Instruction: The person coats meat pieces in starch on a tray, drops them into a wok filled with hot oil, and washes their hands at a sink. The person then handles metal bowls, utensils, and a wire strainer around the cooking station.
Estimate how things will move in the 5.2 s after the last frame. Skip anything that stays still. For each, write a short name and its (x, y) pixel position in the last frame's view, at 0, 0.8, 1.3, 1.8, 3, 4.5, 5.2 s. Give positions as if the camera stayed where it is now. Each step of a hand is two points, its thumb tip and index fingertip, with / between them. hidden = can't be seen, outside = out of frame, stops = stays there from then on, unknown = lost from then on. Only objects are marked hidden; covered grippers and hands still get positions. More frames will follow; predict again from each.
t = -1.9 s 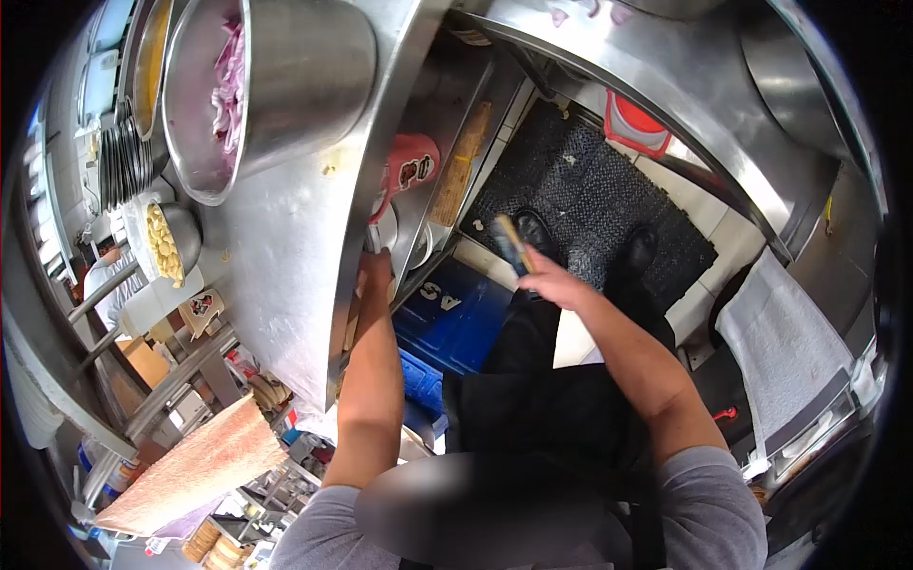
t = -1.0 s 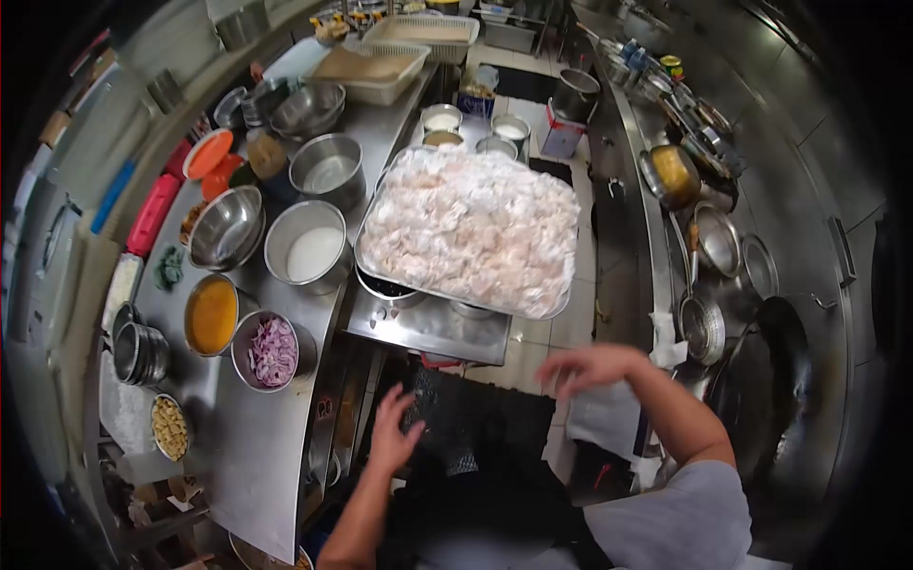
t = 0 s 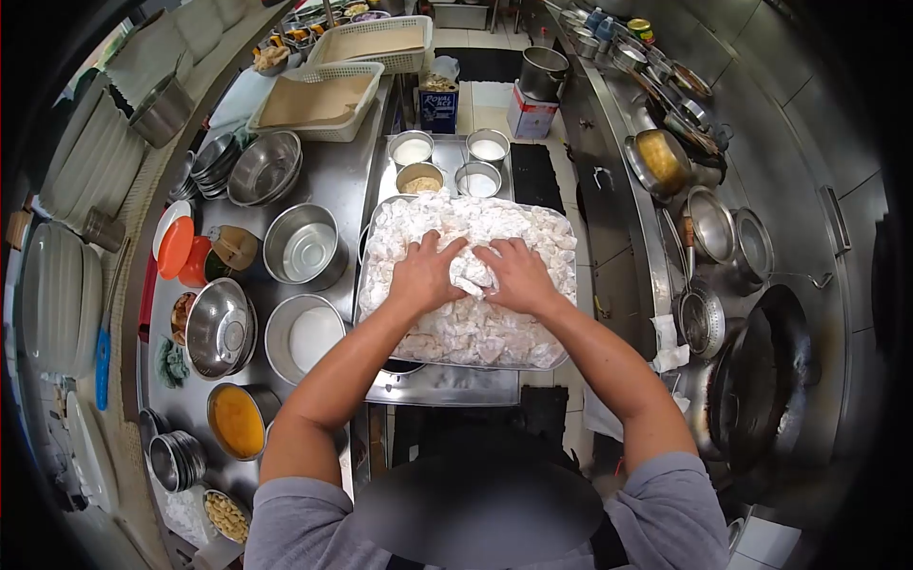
handful of starch-coated meat: (469, 269) (474, 251) (491, 239) (484, 244) (621, 244) hidden hidden
left hand: (458, 293)/(461, 238) (448, 266)/(457, 235) (488, 243)/(488, 226) (460, 251)/(459, 233) (603, 250)/(617, 208) (555, 309)/(567, 275) (463, 319)/(456, 267)
right hand: (484, 293)/(478, 249) (492, 262)/(493, 229) (513, 235)/(523, 224) (515, 252)/(517, 251) (627, 233)/(627, 210) (626, 387)/(634, 358) (492, 317)/(467, 275)

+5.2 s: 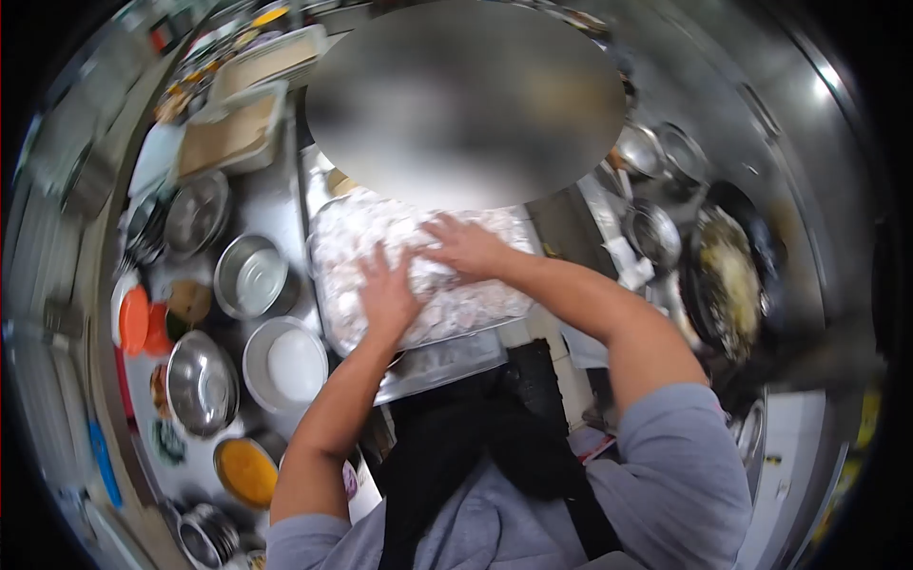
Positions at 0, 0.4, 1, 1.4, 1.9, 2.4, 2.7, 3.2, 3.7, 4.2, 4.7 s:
metal tray of starch-coated meat: (425, 274) (425, 274) (425, 274) (425, 274) (425, 274) (425, 274) (425, 274) (425, 274) (426, 262) (432, 267) (560, 276)
handful of starch-coated meat: hidden (424, 251) (432, 238) (437, 244) (737, 231) (740, 307) hidden hidden hidden hidden hidden
left hand: (428, 293)/(406, 246) (423, 273)/(412, 238) (426, 258)/(427, 224) (430, 261)/(433, 237) (729, 222)/(732, 210) (738, 294)/(746, 294) (787, 238)/(806, 242) (349, 241)/(347, 234) (319, 270)/(316, 278) (320, 279)/(316, 280) (456, 186)/(453, 173)
right hand: (455, 282)/(419, 249) (448, 255)/(441, 233) (450, 239)/(434, 223) (439, 240)/(433, 216) (760, 226)/(750, 213) (750, 321)/(750, 302) (810, 284)/(807, 266) (582, 281)/(579, 283) (521, 233)/(516, 234) (529, 250)/(521, 254) (657, 332)/(644, 328)

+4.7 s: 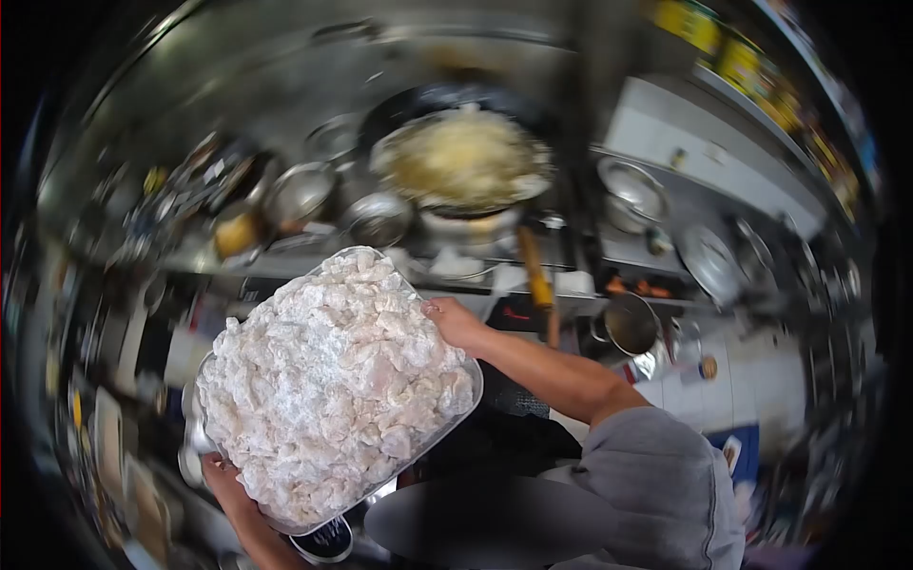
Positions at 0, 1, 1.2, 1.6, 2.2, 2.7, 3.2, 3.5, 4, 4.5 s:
metal tray of starch-coated meat: (334, 392) (635, 254) (617, 241) (615, 236) (615, 224) stops
handful of starch-coated meat: hidden hidden hidden hidden (685, 250) (681, 234) (644, 185) (598, 100) (395, 215) hidden
left hand: (233, 453)/(227, 446) (539, 209)/(539, 204) (529, 206)/(524, 201) (561, 211)/(546, 188) (676, 271)/(690, 226) (680, 246)/(684, 218) (633, 195)/(617, 164) (603, 113)/(591, 97) (377, 217)/(372, 186) (293, 218)/(316, 169)
right hand: (425, 309)/(420, 317) (718, 270)/(709, 275) (697, 252)/(693, 259) (689, 236)/(688, 243) (688, 244)/(691, 216) (679, 247)/(690, 220) (653, 191)/(659, 182) (605, 108)/(604, 97) (407, 197)/(398, 189) (641, 195)/(609, 178)

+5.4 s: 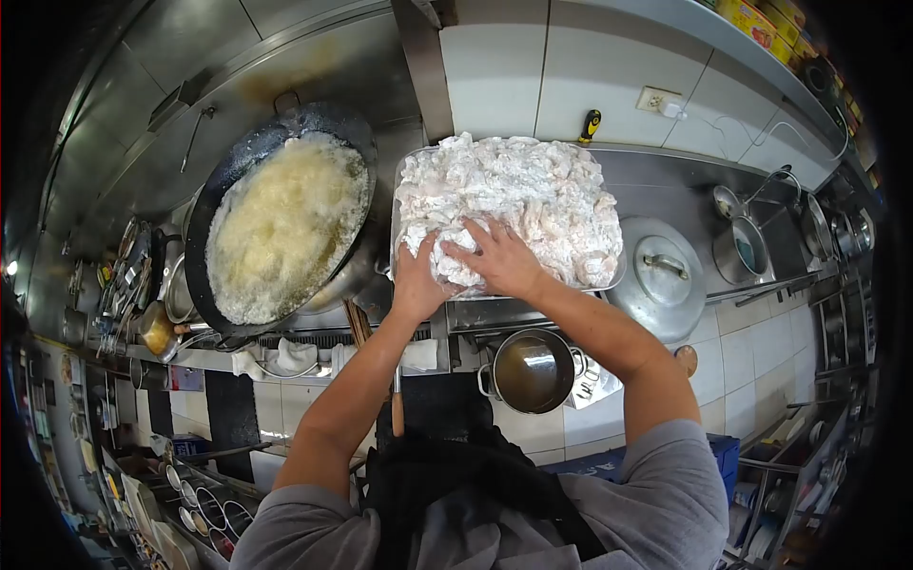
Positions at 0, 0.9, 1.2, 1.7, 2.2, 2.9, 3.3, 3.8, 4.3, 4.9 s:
handful of starch-coated meat: (451, 259) (436, 106) (282, 159) (242, 245) hidden hidden hidden hidden hidden hidden
left hand: (457, 287)/(432, 229) (436, 107)/(429, 94) (271, 148)/(270, 138) (219, 229)/(218, 193) (350, 322)/(352, 300) (402, 251)/(396, 241) (402, 253)/(395, 244) (420, 338)/(415, 333) (539, 285)/(533, 211) (538, 263)/(531, 191)
right hand: (480, 276)/(444, 244) (451, 100)/(451, 92) (289, 140)/(290, 138) (225, 181)/(218, 151) (483, 142)/(466, 119) (675, 388)/(675, 384) (654, 384)/(656, 378) (624, 267)/(633, 242) (564, 264)/(593, 206) (551, 242)/(566, 192)

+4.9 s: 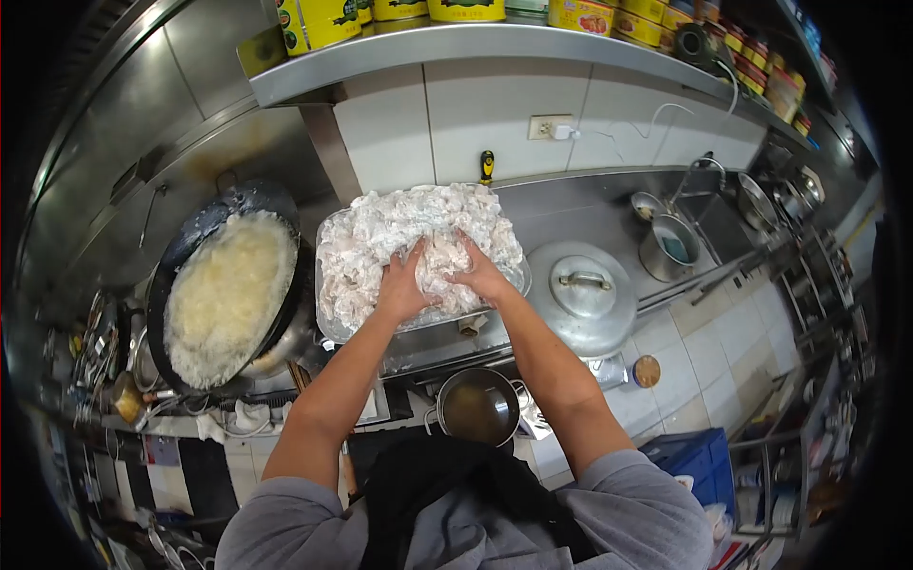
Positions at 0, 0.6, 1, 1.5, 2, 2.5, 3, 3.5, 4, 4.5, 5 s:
handful of starch-coated meat: (442, 268) (446, 258) (435, 200) (423, 191) (238, 271) (199, 283) hidden hidden hidden hidden hidden
handful of starch-coated meat: hidden hidden hidden hidden hidden hidden hidden hidden (445, 282) (440, 278) (460, 253)
left hand: (438, 299)/(419, 235) (444, 293)/(428, 232) (439, 218)/(411, 180) (425, 187)/(399, 179) (227, 259)/(227, 255) (166, 264)/(170, 237) (295, 295)/(285, 259) (396, 312)/(349, 277) (432, 287)/(381, 267) (452, 308)/(407, 254) (477, 280)/(441, 236)
right hand: (445, 278)/(456, 231) (452, 275)/(444, 229) (443, 197)/(443, 170) (430, 195)/(428, 170) (234, 260)/(231, 240) (195, 213)/(180, 221) (471, 210)/(454, 200) (470, 236)/(476, 202) (462, 261)/(476, 218) (446, 265)/(468, 215) (455, 258)/(460, 222)

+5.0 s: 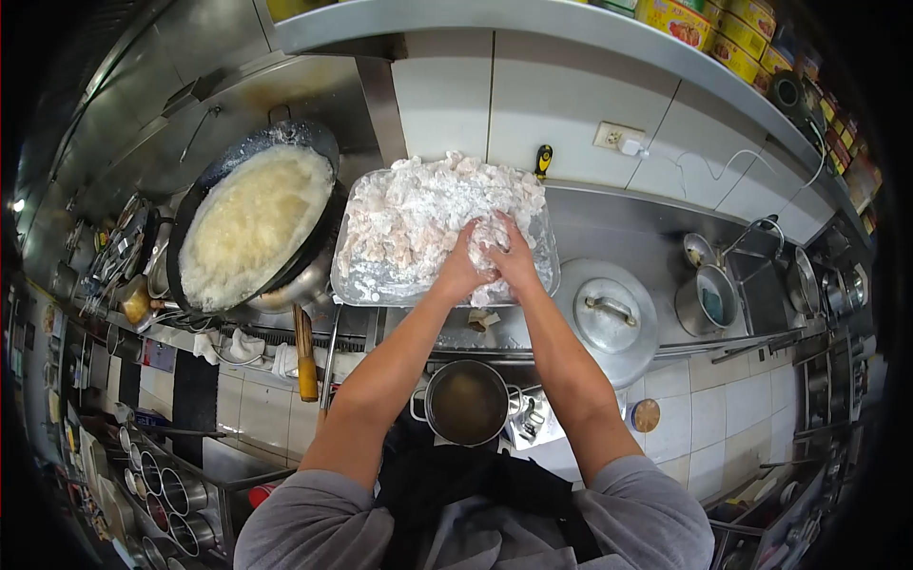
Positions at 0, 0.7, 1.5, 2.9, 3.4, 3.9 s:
handful of starch-coated meat: (488, 245) (381, 161) hidden hidden hidden hidden
handful of starch-coated meat: hidden hidden hidden (401, 250) (377, 240) (384, 170)
left hand: (498, 278)/(473, 222) (387, 190)/(369, 143) (167, 191)/(166, 163) (386, 238)/(369, 216) (382, 241)/(364, 220) (384, 184)/(361, 166)
right hand: (480, 249)/(496, 213) (379, 168)/(385, 135) (255, 134)/(242, 141) (420, 276)/(438, 220) (374, 269)/(402, 220) (387, 174)/(399, 157)

